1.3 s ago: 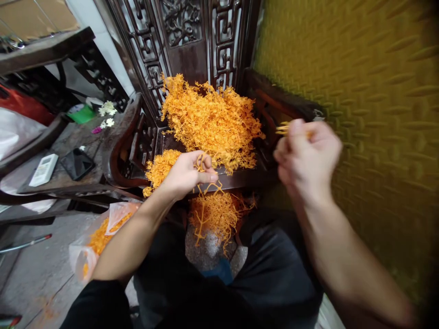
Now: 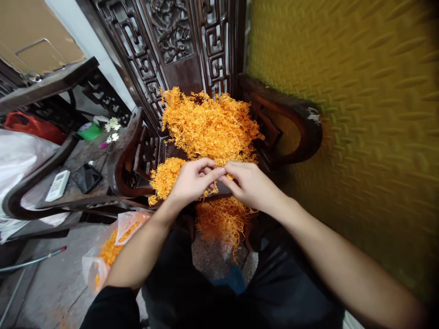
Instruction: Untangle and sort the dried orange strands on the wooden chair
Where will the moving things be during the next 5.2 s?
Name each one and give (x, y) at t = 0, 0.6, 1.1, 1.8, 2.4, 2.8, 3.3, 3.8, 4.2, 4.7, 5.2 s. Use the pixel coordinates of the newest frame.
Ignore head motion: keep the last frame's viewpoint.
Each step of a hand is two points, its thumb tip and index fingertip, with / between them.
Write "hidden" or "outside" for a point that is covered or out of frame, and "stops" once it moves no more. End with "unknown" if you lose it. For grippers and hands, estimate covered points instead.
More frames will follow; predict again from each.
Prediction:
tangled sprig of orange strands: (211, 186) (201, 176) (205, 173) (198, 182) (210, 182) (218, 182) (212, 189) (206, 196) (211, 184) (167, 148) (206, 192)
small handful of orange bits: (230, 176) (253, 164) (239, 180) (248, 175) (244, 182) (245, 182) (280, 174) (236, 186) (240, 173) (229, 199) (240, 173)
left hand: (228, 170)/(220, 174) (214, 161)/(214, 162) (210, 159)/(212, 164) (206, 155)/(199, 153) (224, 183)/(231, 181) (216, 171)/(215, 178) (229, 189)/(226, 191) (216, 161)/(214, 167) (226, 176)/(221, 167) (192, 148)/(189, 153) (223, 175)/(218, 178)
right hand: (219, 175)/(224, 183) (239, 160)/(234, 161) (217, 174)/(228, 188) (226, 170)/(219, 175) (221, 187)/(234, 198) (221, 190)/(241, 205) (267, 163)/(252, 165) (218, 191)/(214, 191) (222, 172)/(230, 181) (216, 197)/(219, 206) (226, 164)/(220, 164)

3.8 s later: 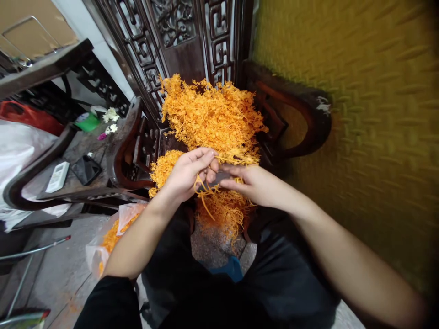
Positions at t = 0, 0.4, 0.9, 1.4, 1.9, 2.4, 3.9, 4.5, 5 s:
tangled sprig of orange strands: (207, 188) (213, 177) (168, 138) (207, 184) (206, 187) (202, 183) (213, 181) (236, 186) (229, 190)
small handful of orange bits: (238, 179) (243, 166) (231, 192) (243, 166) (232, 175) (251, 166) (231, 171) (261, 152) (207, 152)
left hand: (219, 152)/(217, 159) (228, 169)/(224, 160) (194, 139)/(191, 145) (225, 167)/(220, 170) (223, 161)/(220, 164) (217, 160)/(214, 147) (217, 165)/(220, 168) (244, 213)/(250, 213) (232, 212)/(236, 214)
right hand: (220, 183)/(216, 184) (224, 165)/(232, 173) (218, 190)/(220, 199) (229, 156)/(223, 157) (219, 170)/(221, 182) (236, 156)/(225, 145) (222, 168)/(213, 162) (251, 142)/(256, 147) (192, 136)/(205, 144)

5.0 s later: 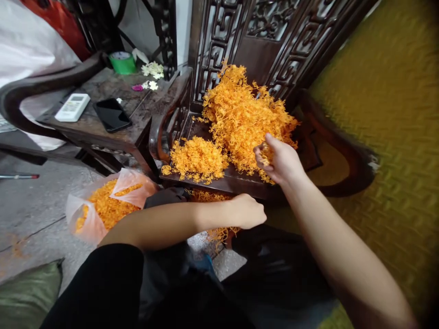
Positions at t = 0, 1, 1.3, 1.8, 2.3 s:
tangled sprig of orange strands: (252, 196) (233, 198) (236, 200) (227, 198) (223, 197)
left hand: (253, 217)/(252, 220) (231, 218)/(233, 214) (233, 224)/(236, 216) (235, 221)/(234, 219) (224, 223)/(230, 212)
right hand: (263, 132)/(264, 146) (225, 112)/(211, 118) (227, 146)/(223, 143) (237, 142)/(231, 138) (241, 136)/(236, 133)

